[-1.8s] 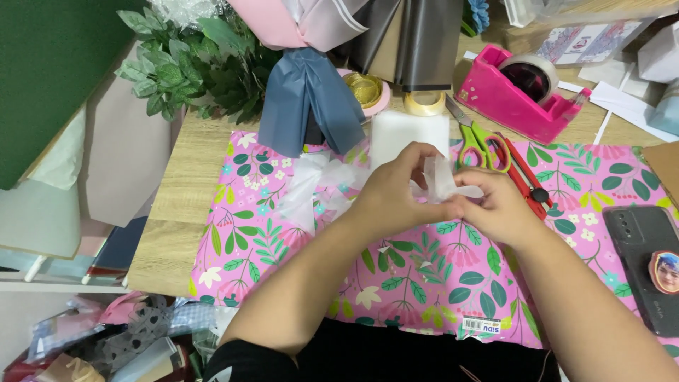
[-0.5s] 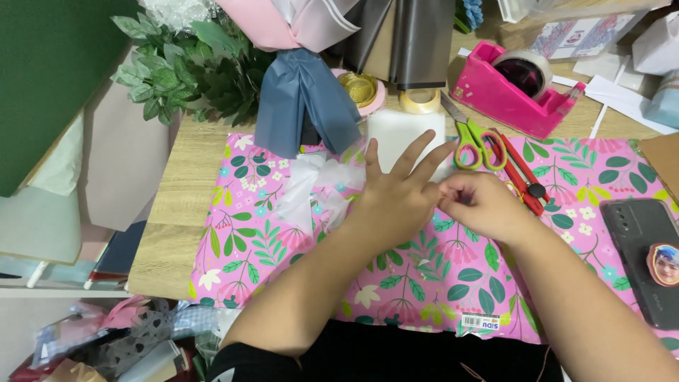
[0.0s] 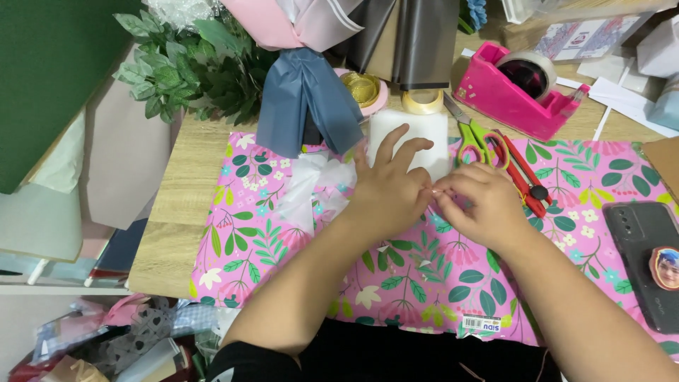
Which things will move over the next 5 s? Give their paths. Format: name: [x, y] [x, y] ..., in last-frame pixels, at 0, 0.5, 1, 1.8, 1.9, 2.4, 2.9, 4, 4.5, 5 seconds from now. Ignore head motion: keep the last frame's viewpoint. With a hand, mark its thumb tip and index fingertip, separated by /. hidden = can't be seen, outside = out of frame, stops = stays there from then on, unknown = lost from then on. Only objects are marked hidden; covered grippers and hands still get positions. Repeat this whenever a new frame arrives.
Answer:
sheer white ribbon bow: [434, 196] [436, 193] [436, 195] [479, 181] [480, 183] [475, 186] [458, 181] [450, 167] [426, 171] [417, 158]
left hand: [426, 192]/[418, 192] [429, 193]/[424, 196] [434, 189]/[430, 193] [449, 209]/[443, 167] [454, 204]/[445, 170] [432, 181]/[439, 172] [428, 174]/[432, 177] [473, 194]/[457, 192] [454, 183]/[448, 165] [436, 170]/[436, 168]
right hand: [437, 193]/[436, 193] [436, 194]/[434, 187] [438, 192]/[440, 195] [486, 170]/[495, 167] [487, 176]/[492, 168] [481, 178]/[481, 170] [470, 180]/[473, 175] [473, 170]/[474, 169] [456, 178]/[454, 177] [444, 182]/[446, 182]

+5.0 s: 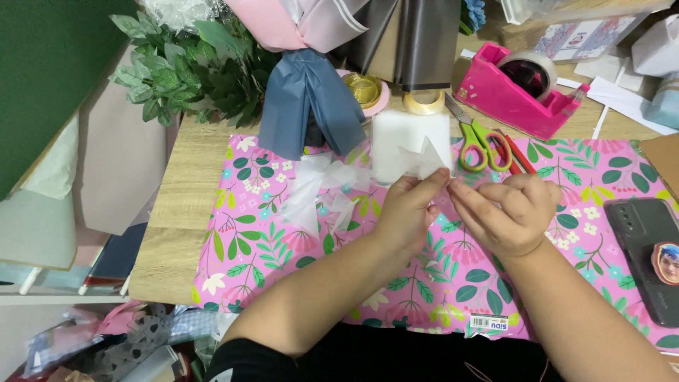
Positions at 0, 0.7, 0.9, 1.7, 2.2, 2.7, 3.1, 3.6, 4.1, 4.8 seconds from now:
sheer white ribbon bow: [424, 160] [429, 168] [451, 171] [460, 229] [488, 164] [481, 170] [460, 167] [429, 176] [433, 184] [435, 184]
left hand: [444, 172]/[443, 170] [457, 174]/[450, 164] [466, 182]/[457, 174] [465, 242]/[471, 221] [453, 183]/[446, 167] [439, 177]/[429, 153] [474, 193]/[461, 198] [465, 190]/[455, 183] [460, 183]/[455, 173] [465, 186]/[458, 178]
right hand: [453, 183]/[456, 184] [456, 179]/[452, 180] [456, 182]/[460, 191] [468, 235]/[449, 221] [485, 176]/[487, 165] [474, 175]/[479, 171] [492, 175]/[487, 174] [461, 191]/[457, 185] [468, 183]/[460, 184] [465, 184]/[464, 187]

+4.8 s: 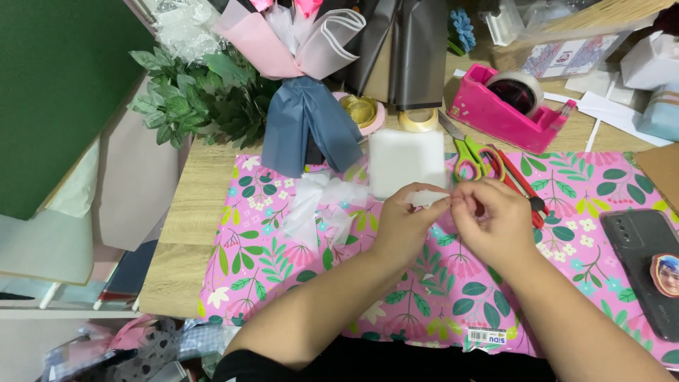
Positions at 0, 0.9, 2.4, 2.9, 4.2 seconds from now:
sheer white ribbon bow: [425, 198] [492, 204] [454, 196] [464, 195] [482, 206]
left hand: [453, 200]/[447, 192] [442, 224]/[444, 214] [436, 224]/[450, 239] [446, 225]/[455, 240] [444, 217]/[455, 213]
right hand: [455, 198]/[453, 201] [472, 212]/[471, 209] [451, 209]/[440, 195] [458, 203]/[452, 197] [474, 215]/[466, 214]

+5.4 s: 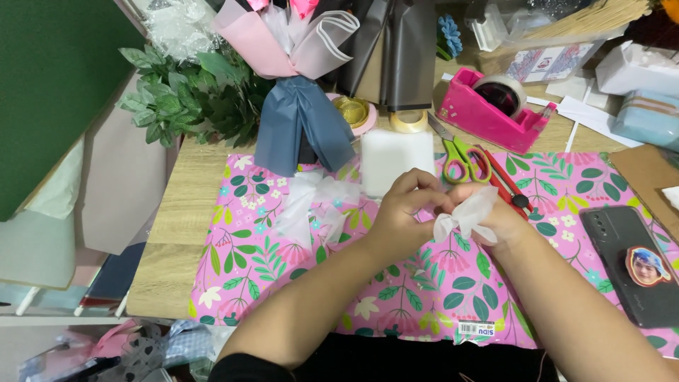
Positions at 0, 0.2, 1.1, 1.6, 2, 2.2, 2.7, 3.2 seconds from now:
sheer white ribbon bow: [467, 218] [463, 204] [452, 196] [444, 195] [443, 194] [455, 199] [459, 206] [455, 194]
left hand: [455, 217]/[454, 208] [449, 207]/[448, 201] [440, 207]/[438, 201] [433, 193]/[438, 195] [432, 195]/[438, 195] [431, 198]/[435, 200] [438, 203]/[441, 204] [442, 203]/[441, 201]
right hand: [460, 219]/[449, 212] [453, 212]/[440, 201] [472, 210]/[465, 159] [468, 195]/[463, 199] [475, 192]/[467, 196] [487, 190]/[474, 180] [480, 185]/[475, 184] [494, 177]/[488, 164]

